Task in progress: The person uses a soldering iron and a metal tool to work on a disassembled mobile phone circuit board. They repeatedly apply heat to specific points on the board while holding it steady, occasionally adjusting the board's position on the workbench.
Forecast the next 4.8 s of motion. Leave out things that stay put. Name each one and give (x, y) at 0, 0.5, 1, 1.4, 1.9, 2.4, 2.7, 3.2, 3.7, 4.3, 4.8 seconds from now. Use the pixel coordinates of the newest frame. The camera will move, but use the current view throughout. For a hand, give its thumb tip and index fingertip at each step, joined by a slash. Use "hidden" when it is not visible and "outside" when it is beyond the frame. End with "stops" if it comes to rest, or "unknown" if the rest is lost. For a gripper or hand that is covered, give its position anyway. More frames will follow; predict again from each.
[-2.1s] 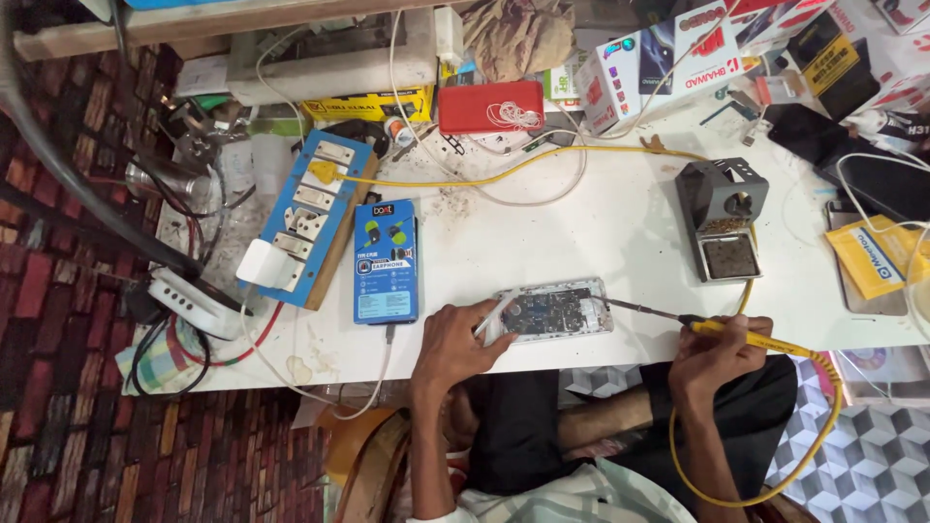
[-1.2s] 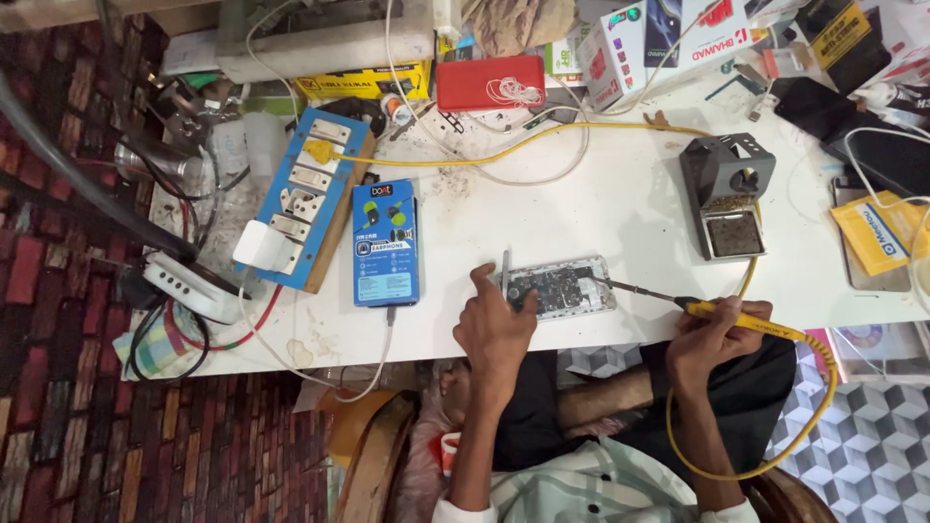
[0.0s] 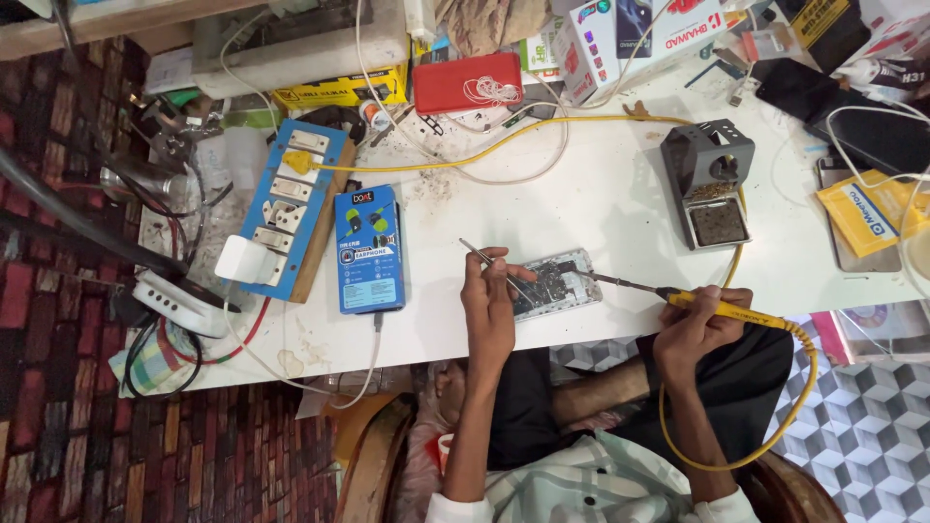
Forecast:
yellow soldering iron: (689, 301) (686, 300) (689, 299) (690, 300) (690, 298) (692, 296) (704, 286) (694, 280) (673, 280) (661, 273) (662, 273)
left hand: (497, 259)/(508, 252) (500, 263)/(503, 252) (496, 276)/(504, 269) (505, 281)/(512, 278) stops
right hand: (715, 289)/(711, 298) (711, 288)/(700, 300) (713, 286)/(700, 299) (715, 287)/(710, 295) (720, 289)/(706, 297) (726, 291)/(713, 296) (737, 275)/(721, 283) (713, 267)/(705, 274) (697, 264)/(692, 266) (682, 261)/(679, 258) (682, 261)/(677, 260)

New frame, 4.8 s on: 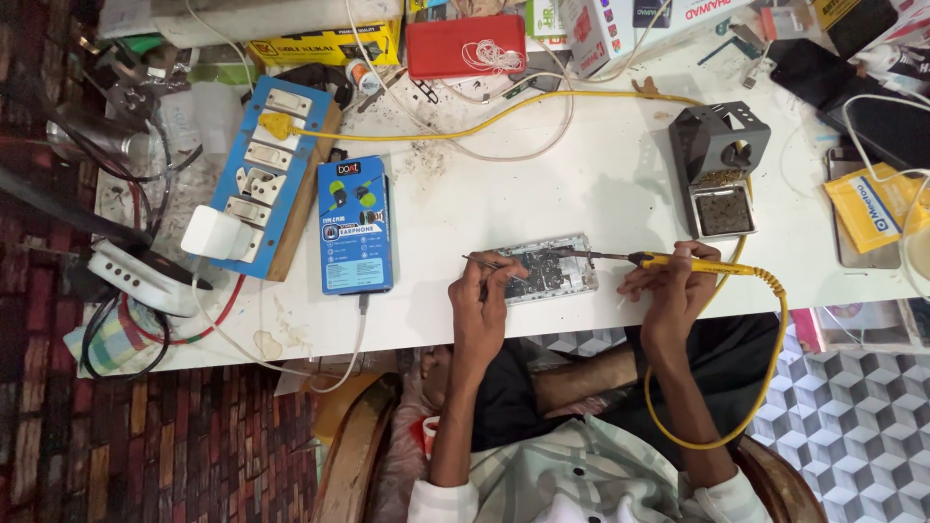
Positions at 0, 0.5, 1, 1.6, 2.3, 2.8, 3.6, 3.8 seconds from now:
yellow soldering iron: (664, 261) (665, 265) (669, 266) (674, 266) (696, 272) (690, 275) stops
right hand: (686, 250)/(680, 249) (687, 255)/(679, 258) (695, 256)/(686, 260) (699, 258)/(691, 260) (737, 266)/(719, 272) (721, 264)/(707, 272) (722, 264)/(708, 270) (719, 256)/(693, 276)

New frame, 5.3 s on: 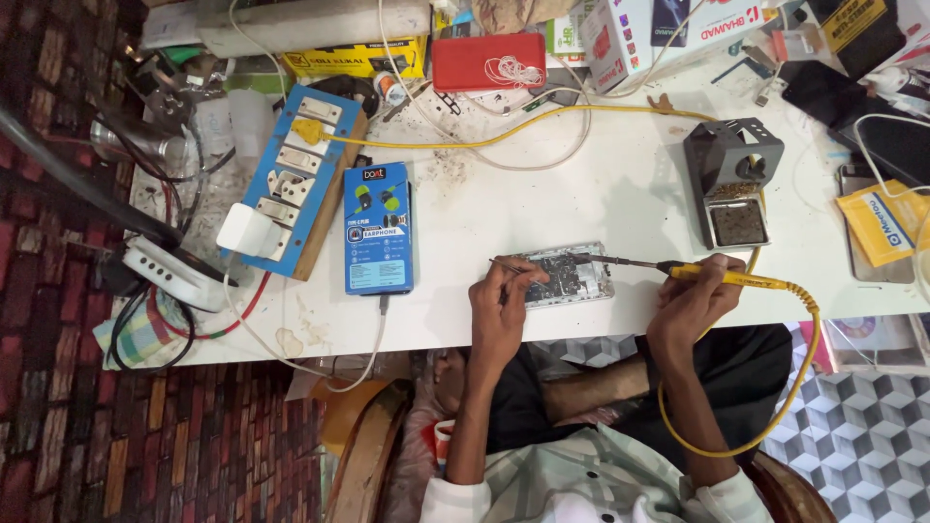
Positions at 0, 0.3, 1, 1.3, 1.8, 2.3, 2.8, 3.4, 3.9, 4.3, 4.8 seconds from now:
metal tweezers: (513, 266) (513, 266) (507, 262) (507, 261) (503, 262) (504, 259) (506, 260) (508, 261) (512, 261) (508, 258) (505, 283)
disassembled mobile phone: (558, 276) (558, 276) (558, 276) (558, 276) (558, 278) (560, 279) (562, 279) (565, 279) (568, 287) (567, 285) (570, 292)

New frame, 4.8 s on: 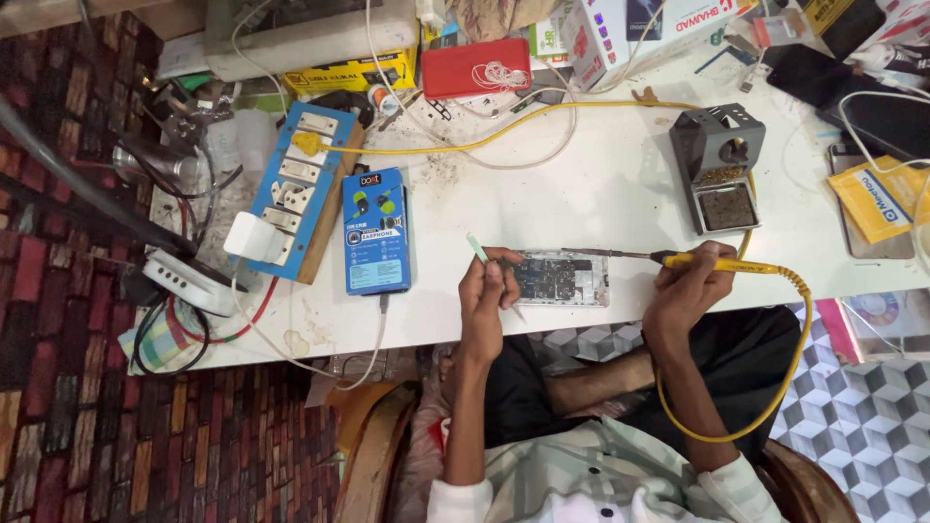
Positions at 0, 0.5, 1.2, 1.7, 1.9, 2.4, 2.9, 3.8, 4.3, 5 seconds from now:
metal tweezers: (493, 273) (494, 275) (488, 250) (502, 203) (499, 194) (530, 212) (535, 217) (543, 215) (547, 211) (533, 215)
disassembled mobile phone: (555, 279) (554, 278) (545, 253) (540, 247) (539, 246) (546, 248) (547, 255) (550, 251) (551, 247) (543, 250)
left hand: (495, 258)/(520, 260) (518, 294)/(482, 279) (522, 255)/(477, 267) (534, 236)/(486, 213) (545, 243)/(490, 191) (533, 283)/(515, 193) (534, 285)/(525, 199) (533, 289)/(553, 197) (532, 282)/(533, 190) (532, 279)/(515, 187)

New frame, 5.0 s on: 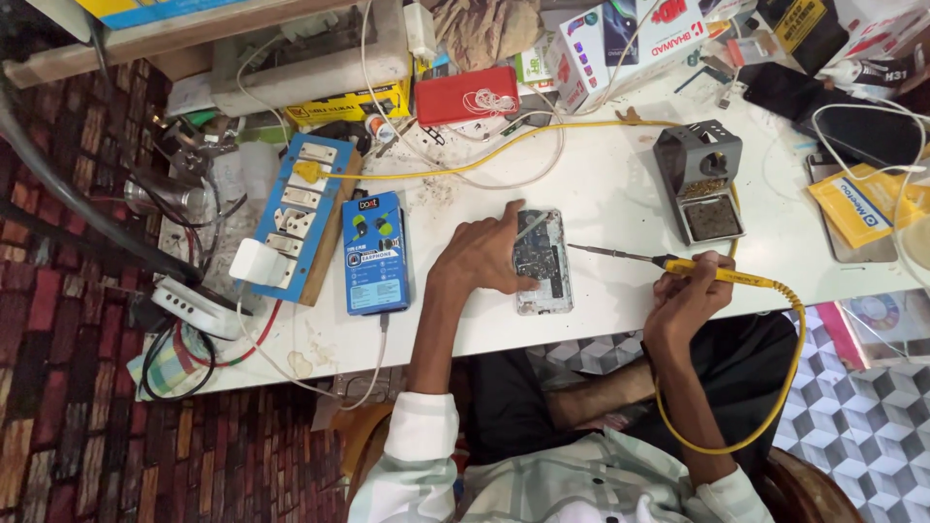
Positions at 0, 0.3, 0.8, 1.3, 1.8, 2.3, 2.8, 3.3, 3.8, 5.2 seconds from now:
yellow soldering iron: (683, 267) (685, 267) (691, 266) (674, 266) (668, 270) (660, 262) (680, 280) stops
metal tweezers: (529, 228) (498, 210) (510, 228) (523, 252) (481, 238) (482, 248) (478, 246) (490, 242) (489, 239) (501, 234)
left hand: (531, 290)/(511, 203) (514, 226)/(492, 211) (521, 239)/(500, 235) (533, 261)/(499, 237) (472, 223)/(478, 210) (465, 246)/(469, 227) (462, 236)/(472, 219) (473, 232)/(482, 216) (480, 230)/(490, 217) (518, 235)/(527, 237)
right hand: (714, 252)/(698, 262) (717, 255)/(700, 262) (724, 257)/(706, 264) (702, 255)/(690, 265) (689, 257)/(677, 267) (681, 251)/(670, 261) (711, 271)/(693, 280) (702, 270)/(686, 281) stops

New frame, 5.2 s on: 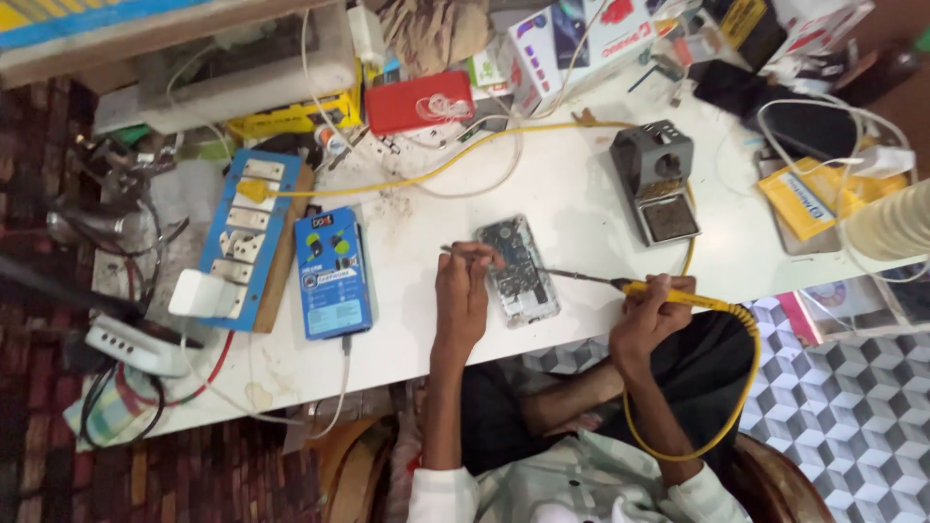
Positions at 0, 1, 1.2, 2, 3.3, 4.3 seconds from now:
yellow soldering iron: (644, 291) (625, 331) (620, 333) (613, 333) (661, 299) (650, 297)
right hand: (666, 276)/(651, 287) (629, 328)/(639, 327) (619, 325)/(630, 329) (611, 326)/(624, 329) (689, 284)/(675, 295) (679, 286)/(669, 294)

